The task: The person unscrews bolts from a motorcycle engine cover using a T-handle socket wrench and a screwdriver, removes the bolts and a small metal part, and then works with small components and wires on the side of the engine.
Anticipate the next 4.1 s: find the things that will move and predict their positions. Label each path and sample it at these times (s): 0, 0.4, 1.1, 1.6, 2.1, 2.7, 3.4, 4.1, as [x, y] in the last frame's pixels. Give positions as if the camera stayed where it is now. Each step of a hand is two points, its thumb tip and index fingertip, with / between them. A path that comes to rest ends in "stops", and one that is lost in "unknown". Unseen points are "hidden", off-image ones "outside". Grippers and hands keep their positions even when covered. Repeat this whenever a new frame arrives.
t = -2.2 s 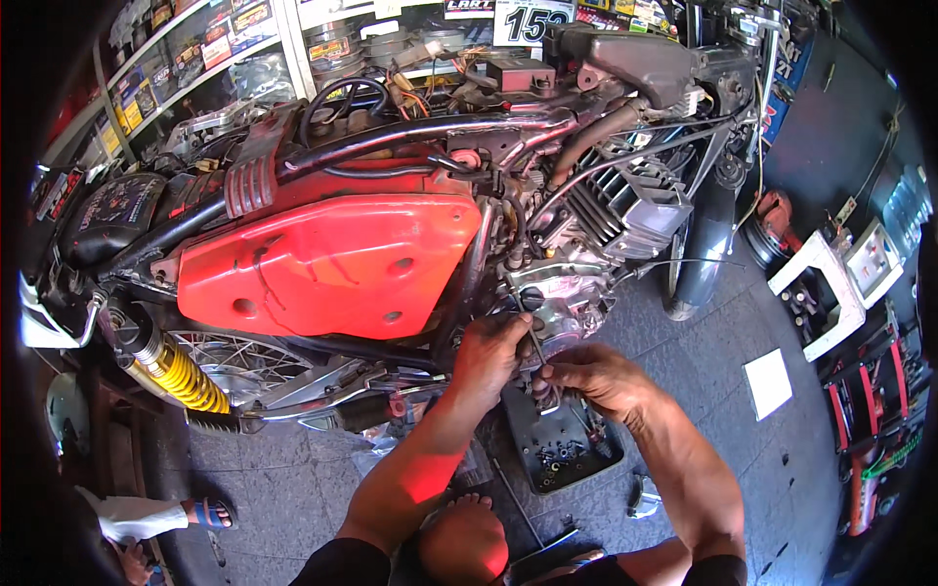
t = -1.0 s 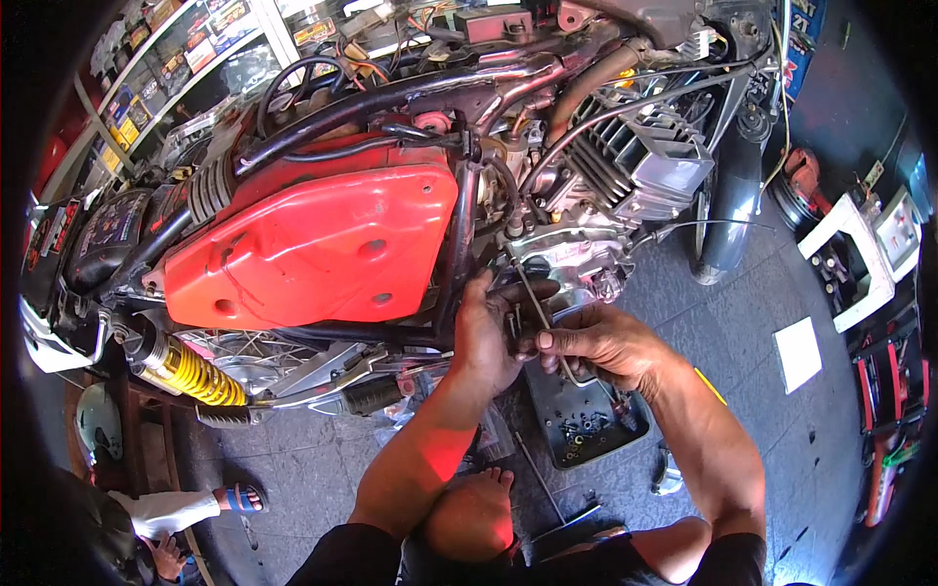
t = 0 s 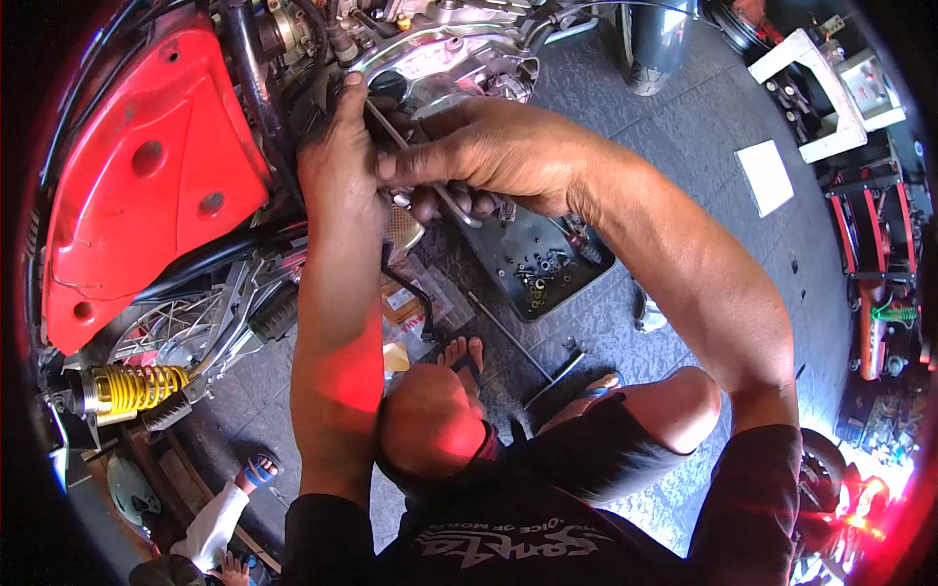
long L-shaped metal hex key: [415, 161] [437, 177] [505, 102] [510, 98] [519, 102] [523, 98] [560, 134] [552, 134]
left hand: [353, 73]/[378, 94] [368, 93]/[407, 118] [508, 96]/[523, 131] [490, 103]/[535, 135] [554, 129]/[555, 154] [557, 125]/[555, 151] [556, 105]/[579, 128] [526, 93]/[549, 116]
right hand: [381, 174]/[413, 192] [430, 164]/[425, 187] [529, 120]/[530, 128] [512, 89]/[522, 88] [498, 83]/[499, 105] [497, 78]/[525, 95] [600, 147]/[581, 145] [597, 146]/[584, 158]

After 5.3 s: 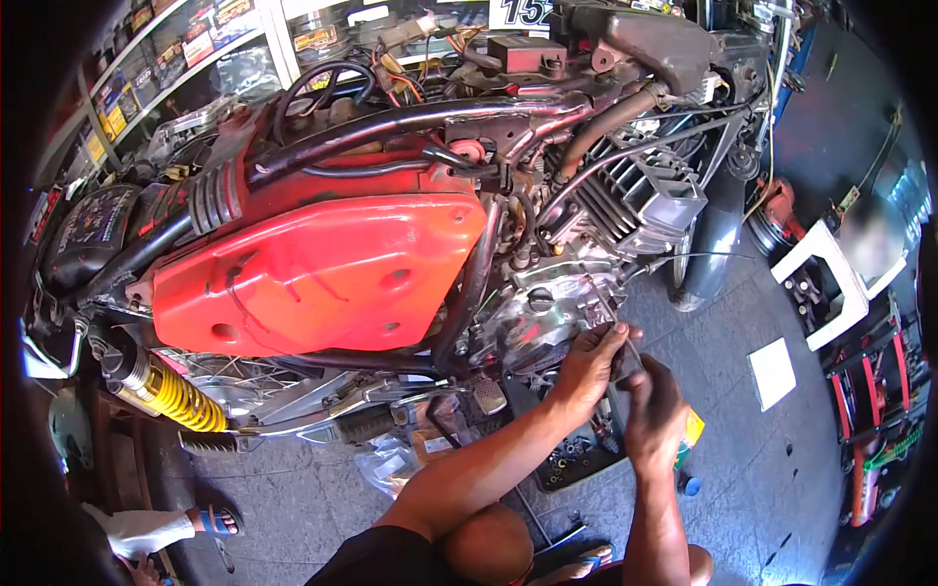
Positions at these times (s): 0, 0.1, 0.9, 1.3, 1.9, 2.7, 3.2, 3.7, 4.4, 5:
long L-shaped metal hex key: [617, 325] [617, 335] [625, 345] [627, 347] [627, 343] [620, 342] [630, 347] [620, 350] [621, 352] [607, 318]
left hand: [623, 324]/[636, 336] [620, 323]/[632, 335] [618, 324]/[634, 336] [621, 322]/[636, 334] [622, 324]/[638, 337] [619, 325]/[634, 338] [622, 329]/[636, 344] [619, 326]/[635, 340] [614, 323]/[635, 335] [592, 341]/[594, 328]
right hand: [652, 363]/[639, 356] [655, 360]/[627, 364] [633, 379]/[645, 367] [641, 380]/[646, 369] [651, 369]/[626, 389] [645, 362]/[629, 380] [634, 367]/[630, 392] [632, 383]/[643, 382] [627, 371]/[629, 371] [615, 344]/[617, 319]

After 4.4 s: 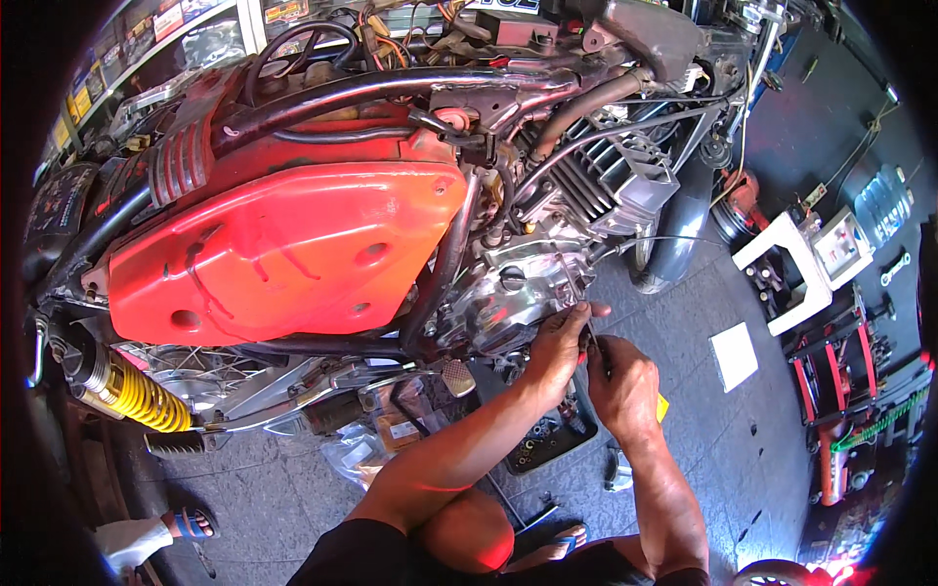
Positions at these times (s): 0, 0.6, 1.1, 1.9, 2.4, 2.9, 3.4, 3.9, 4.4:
long L-shaped metal hex key: [591, 331] [577, 298] [581, 310] [592, 318] [586, 315] [576, 299] [574, 298] stops
left hand: [583, 302]/[604, 315] [562, 321]/[564, 307] [567, 318]/[577, 294] [570, 308]/[572, 297] [568, 302]/[567, 291] [554, 319]/[566, 286] [554, 310]/[567, 281] stops
right hand: [597, 350]/[599, 351] [584, 323]/[586, 299] [598, 334]/[603, 339] [593, 361]/[614, 348] [608, 338]/[626, 306] [590, 317]/[577, 293] [587, 321]/[586, 303] [583, 312]/[581, 291] [584, 305]/[573, 288]

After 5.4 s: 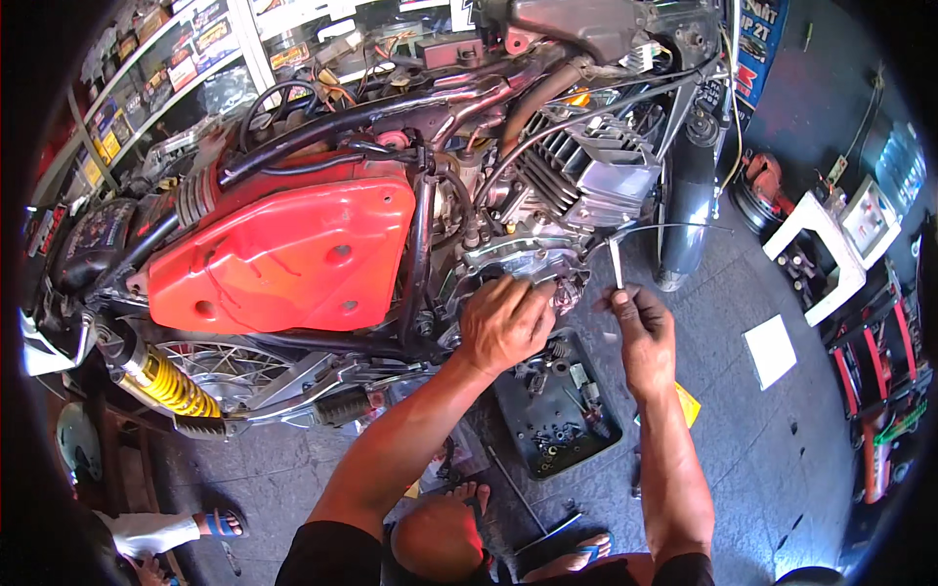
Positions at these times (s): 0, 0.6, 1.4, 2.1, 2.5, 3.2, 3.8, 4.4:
long L-shaped metal hex key: [619, 281] [610, 250] [570, 234] [603, 247] [596, 250] [588, 254] [558, 278] [558, 276]
left hand: [546, 303]/[554, 286] [574, 280]/[609, 268] [561, 267]/[581, 268] [560, 273]/[594, 275] [558, 275]/[591, 276] [567, 285]/[591, 295] [501, 360]/[501, 345] [518, 354]/[512, 339]
right hand: [615, 295]/[607, 294] [592, 262]/[593, 258] [549, 235]/[553, 239] [630, 210]/[628, 226] [615, 220]/[611, 234] [598, 291]/[580, 260] [563, 291]/[561, 273] [559, 292]/[560, 274]

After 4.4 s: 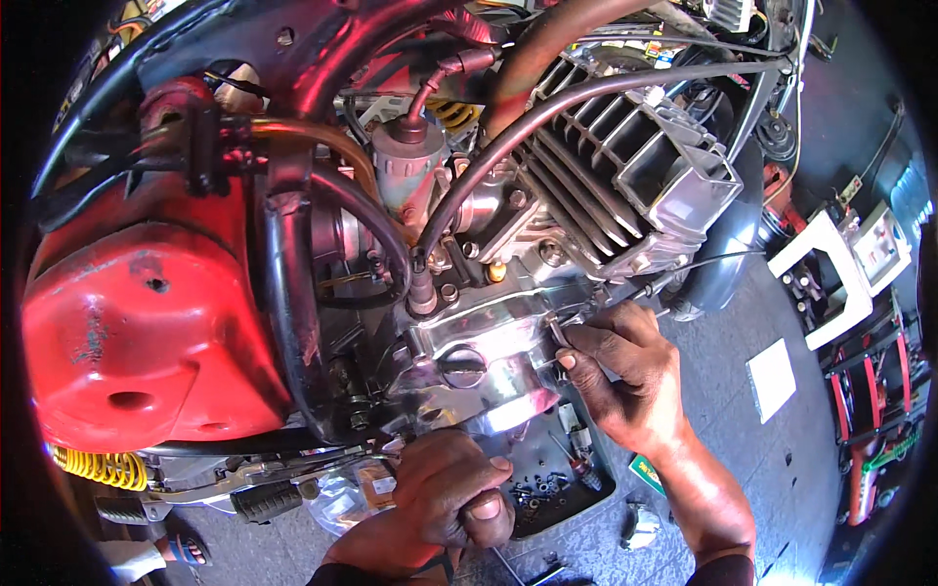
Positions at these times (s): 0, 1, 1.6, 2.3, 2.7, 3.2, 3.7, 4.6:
long L-shaped metal hex key: [566, 340] hidden [623, 410] [615, 393] [618, 411] [617, 400] [618, 392] [624, 406]
left hand: [498, 500]/[489, 466] [519, 480]/[518, 460] [620, 387]/[642, 418] [618, 402]/[646, 421] [609, 388]/[629, 406] [608, 383]/[628, 406] [611, 379]/[631, 398] [606, 373]/[628, 389]
right hand: [566, 364]/[570, 338] [603, 374]/[598, 350] [676, 455]/[649, 459] [644, 443]/[633, 447] [681, 457]/[613, 490] [641, 453]/[640, 434] [649, 441]/[634, 451] [674, 430]/[630, 467]

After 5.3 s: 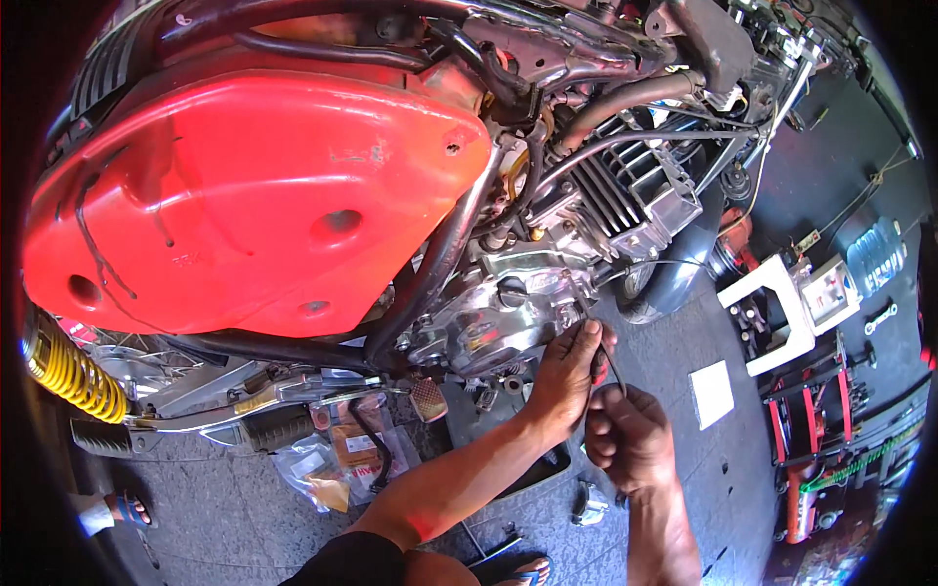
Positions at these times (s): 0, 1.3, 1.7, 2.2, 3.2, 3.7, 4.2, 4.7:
long L-shaped metal hex key: [605, 353] [603, 354] [602, 346] [597, 347] [596, 350] [591, 341] [595, 347] [584, 347]
left hand: [593, 316]/[612, 339] [590, 320]/[606, 335] [593, 323]/[608, 338] [593, 330]/[606, 349] [592, 340]/[608, 348] [582, 337]/[602, 342] [583, 336]/[602, 339] [578, 330]/[593, 337]
right hand: [610, 398]/[598, 408] [649, 378]/[605, 398] [636, 380]/[616, 394] [605, 391]/[617, 387] [623, 373]/[620, 377] [606, 371]/[604, 385] [602, 367]/[595, 384] [594, 362]/[582, 385]

